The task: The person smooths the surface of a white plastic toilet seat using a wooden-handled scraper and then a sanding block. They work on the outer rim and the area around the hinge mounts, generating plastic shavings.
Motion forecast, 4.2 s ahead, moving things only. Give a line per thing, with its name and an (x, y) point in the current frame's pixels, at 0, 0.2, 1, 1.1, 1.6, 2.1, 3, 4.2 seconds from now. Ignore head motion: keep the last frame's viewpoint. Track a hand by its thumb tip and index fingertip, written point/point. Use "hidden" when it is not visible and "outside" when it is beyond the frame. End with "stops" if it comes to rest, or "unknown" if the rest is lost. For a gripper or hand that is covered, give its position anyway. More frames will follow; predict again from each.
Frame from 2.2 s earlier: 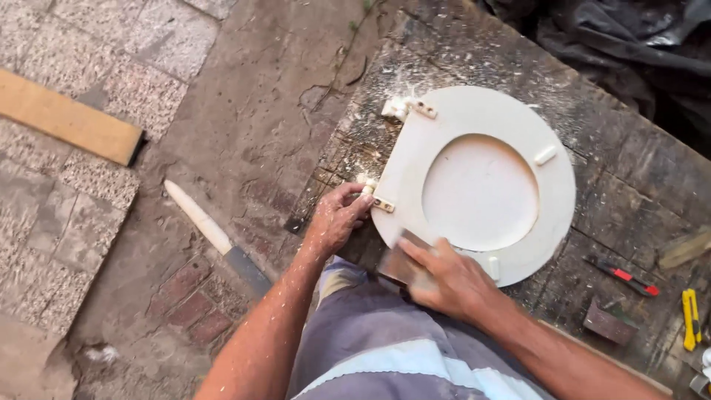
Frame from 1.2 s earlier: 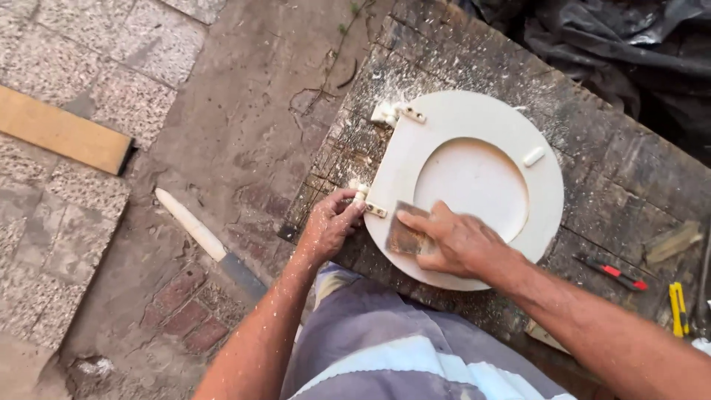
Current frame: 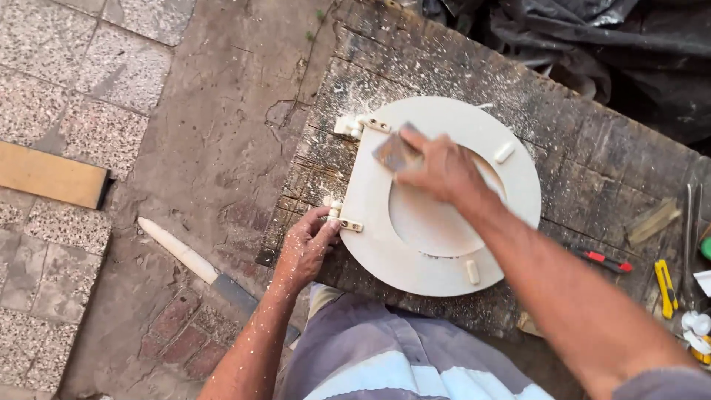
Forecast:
white toilet seat with lid: (440, 197) (442, 197) (429, 201) (425, 202) (416, 200) (441, 194) (445, 202) (449, 213)
wooden-handled scraper: (413, 162) (419, 199) (555, 316) (556, 313) (558, 263) (545, 252) (544, 260) (544, 260)
worn tan folded sandpaper: (652, 222) (652, 222) (652, 222) (652, 222) (652, 222) (652, 222) (643, 217) (446, 115)
left hand: (335, 221)/(336, 211) (336, 221)/(337, 212) (446, 303)/(455, 253) (444, 292)/(451, 258) (440, 298)/(446, 262) (468, 290)/(479, 269) (389, 205)/(356, 170) (398, 188)/(361, 151)
right hand: (388, 178)/(397, 134) (403, 220)/(399, 183) (549, 291)/(552, 264) (555, 288)/(554, 261) (548, 261)/(584, 241) (564, 266)/(582, 240) (635, 212)/(649, 209) (432, 116)/(450, 105)

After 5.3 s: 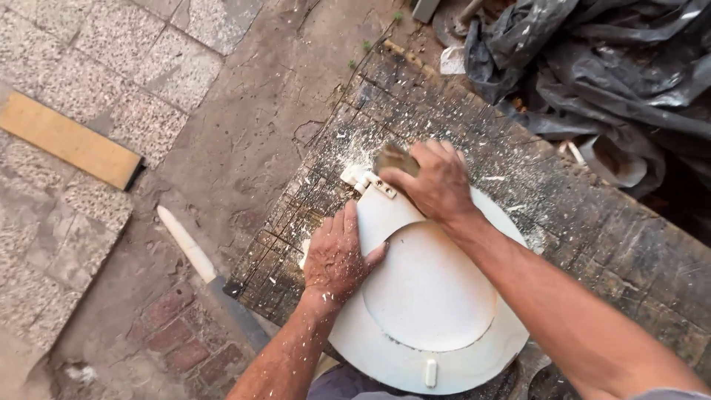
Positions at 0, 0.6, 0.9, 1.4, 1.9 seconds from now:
white toilet seat with lid: (424, 282) (426, 283) (428, 287) (415, 279) (417, 264)
worn tan folded sandpaper: (404, 169) (432, 195) (406, 173) (645, 321) (648, 343)
left hand: (385, 245)/(351, 202) (386, 244)/(351, 201) (382, 245)/(352, 200) (376, 246)/(342, 200) (427, 242)/(407, 194)
right hand: (380, 175)/(414, 169) (409, 195)/(440, 189) (385, 177)/(414, 170) (631, 307)/(666, 309) outside

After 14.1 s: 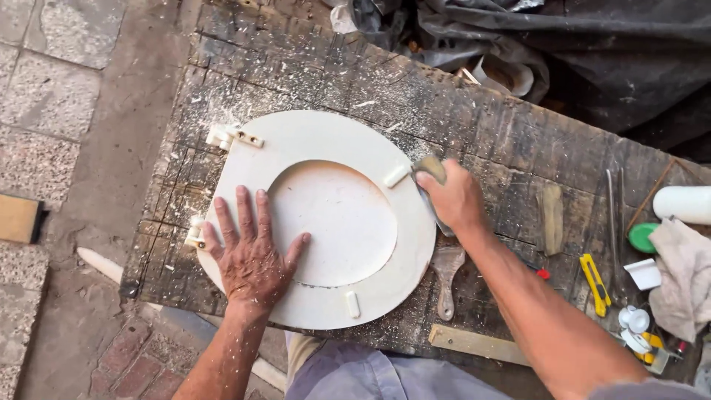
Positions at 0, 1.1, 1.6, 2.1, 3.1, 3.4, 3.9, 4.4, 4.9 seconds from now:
dark gray sandpaper sheet: (432, 192) (451, 268) (442, 260) (431, 216) (416, 206) (421, 191) (423, 164) (415, 155) (421, 160)
right hand: (415, 186)/(436, 191) (435, 246)/(448, 255) (430, 234)/(444, 244) (418, 207)/(440, 212) (401, 194)/(413, 198) (408, 193)/(424, 192) (403, 158)/(422, 151) (397, 155)/(416, 153) (402, 160)/(423, 160)

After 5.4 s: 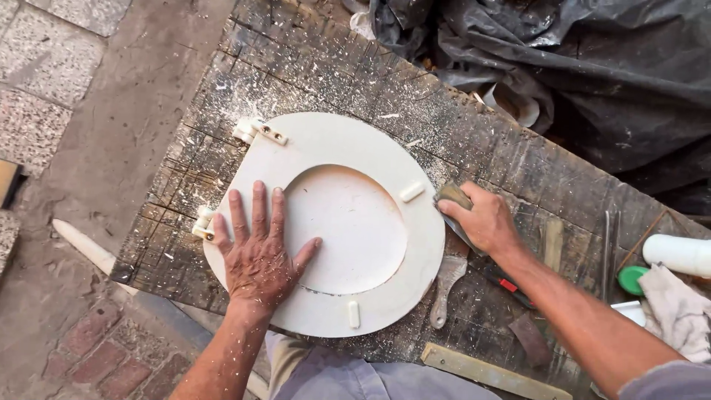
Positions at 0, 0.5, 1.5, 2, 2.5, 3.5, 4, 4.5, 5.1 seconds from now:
dark gray sandpaper sheet: (454, 209) (422, 258) (410, 267) (410, 261) (395, 279) (448, 241) (447, 240) (437, 273) (442, 218)
left hand: (316, 243)/(280, 191) (316, 242)/(278, 191) (317, 243)/(277, 191) (316, 244)/(277, 190) (317, 243)/(277, 189) (317, 243)/(278, 189) (318, 241)/(278, 188) (318, 241)/(279, 189) (280, 296)/(234, 272)
right hand: (440, 205)/(457, 209) (412, 249)/(431, 258) (400, 263)/(419, 272) (403, 258)/(419, 268) (383, 283)/(400, 295) (439, 228)/(452, 251) (432, 221)/(454, 219) (440, 240)/(442, 245) (432, 190)/(449, 201)

